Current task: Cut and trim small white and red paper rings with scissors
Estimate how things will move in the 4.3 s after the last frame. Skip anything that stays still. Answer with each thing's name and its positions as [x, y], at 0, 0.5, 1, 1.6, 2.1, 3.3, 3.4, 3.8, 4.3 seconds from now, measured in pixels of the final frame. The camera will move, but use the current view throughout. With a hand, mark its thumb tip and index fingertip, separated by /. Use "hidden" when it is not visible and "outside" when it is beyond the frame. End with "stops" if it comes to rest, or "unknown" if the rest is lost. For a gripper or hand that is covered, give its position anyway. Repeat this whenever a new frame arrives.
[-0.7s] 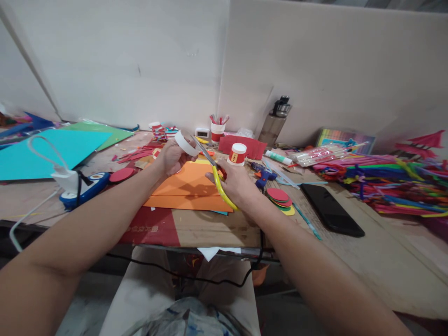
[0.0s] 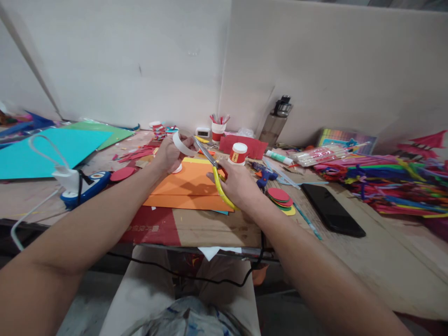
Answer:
right hand: [208, 174]/[215, 171] [210, 173]/[215, 167] [210, 173]/[214, 167] [211, 172]/[213, 161] [211, 172]/[215, 166] stops

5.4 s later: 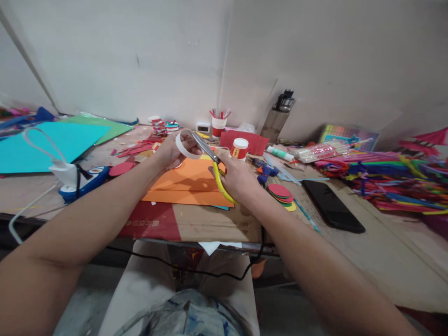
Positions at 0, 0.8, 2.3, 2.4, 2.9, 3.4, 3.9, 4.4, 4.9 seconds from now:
left hand: [202, 140]/[198, 140] [199, 136]/[195, 139] [199, 136]/[195, 139] [200, 136]/[195, 139] [200, 136]/[196, 140] [201, 138]/[196, 140] [200, 139]/[195, 140] [196, 132]/[191, 136] [201, 139]/[196, 141]

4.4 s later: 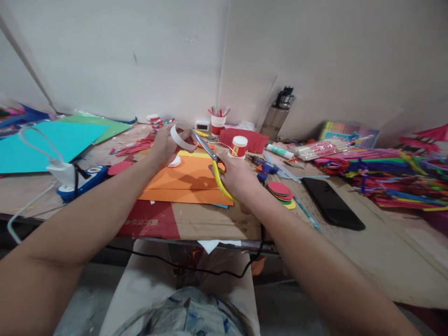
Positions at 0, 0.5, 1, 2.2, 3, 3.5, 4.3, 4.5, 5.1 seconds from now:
thin white paper offcut strip: [221, 145] [221, 145] [221, 146] [227, 174] [228, 176] [229, 179] [225, 183] [223, 184] [226, 188]
left hand: [195, 130]/[190, 134] [199, 138]/[195, 140] [198, 138]/[193, 142] [198, 138]/[195, 142] [200, 140]/[197, 141] [199, 139]/[195, 142] [200, 139]/[195, 142] [200, 139]/[195, 142] [198, 137]/[193, 138]

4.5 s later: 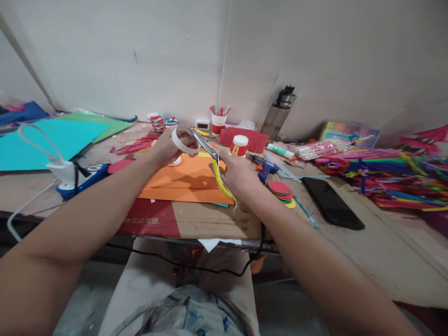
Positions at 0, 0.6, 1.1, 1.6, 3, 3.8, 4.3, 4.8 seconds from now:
thin white paper offcut strip: [223, 183] [226, 187] [226, 187] [227, 188] [230, 191] [233, 195] [232, 196] [235, 200]

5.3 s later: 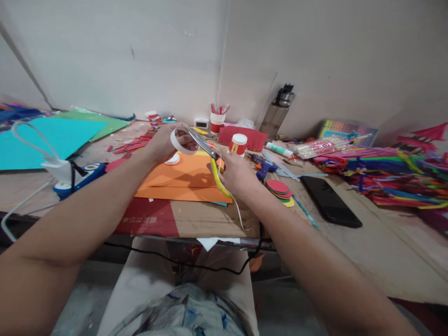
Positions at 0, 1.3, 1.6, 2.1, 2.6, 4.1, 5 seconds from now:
yellow and red handled scissors: [214, 159] [213, 159] [214, 159] [213, 159] [213, 158] [220, 148] [222, 147]
white paper ring: [183, 141] [182, 138] [183, 140] [182, 140] [180, 140] [183, 144] [199, 152]
thin white paper offcut strip: [234, 199] [236, 204] [238, 206] [239, 208] [240, 211] [236, 201] [231, 207]
left hand: [196, 136]/[194, 136] [198, 136]/[194, 139] [201, 139]/[195, 141] [202, 139]/[197, 143] [197, 139]/[195, 144] [192, 145]/[189, 142] [218, 188]/[213, 192]
right hand: [211, 164]/[213, 151] [212, 163]/[213, 152] [210, 164]/[214, 150] [211, 163]/[213, 151] [210, 164]/[214, 155] [226, 159]/[219, 145] [223, 155]/[223, 144]

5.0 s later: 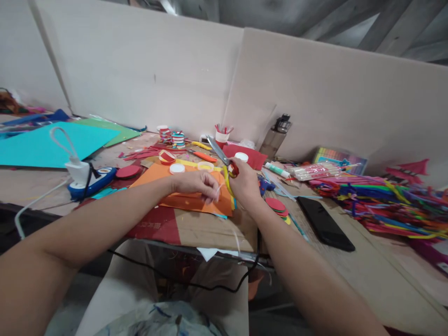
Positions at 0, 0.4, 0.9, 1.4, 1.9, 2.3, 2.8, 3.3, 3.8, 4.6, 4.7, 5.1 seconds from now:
yellow and red handled scissors: [225, 163] [240, 169] [237, 170] [240, 168] [244, 166] [241, 167] stops
white paper ring: [205, 166] [205, 166] [207, 167] [214, 157] [216, 160] [214, 162] [215, 160] [215, 161] [215, 162] [217, 165] [216, 165] [219, 162]
thin white paper offcut strip: [231, 219] [239, 285] stops
left hand: [221, 200]/[215, 204] [214, 187]/[216, 193] [208, 173]/[209, 175] [206, 156]/[204, 158] [208, 157]/[208, 160] [211, 161]/[214, 159] [208, 154]/[212, 156] [209, 153]/[212, 156] [210, 153]/[212, 159] [210, 158]/[212, 167] [211, 159]/[211, 167] [211, 164]/[211, 166]
right hand: [225, 171]/[227, 161] [237, 157]/[231, 162] [229, 162]/[229, 163] unknown

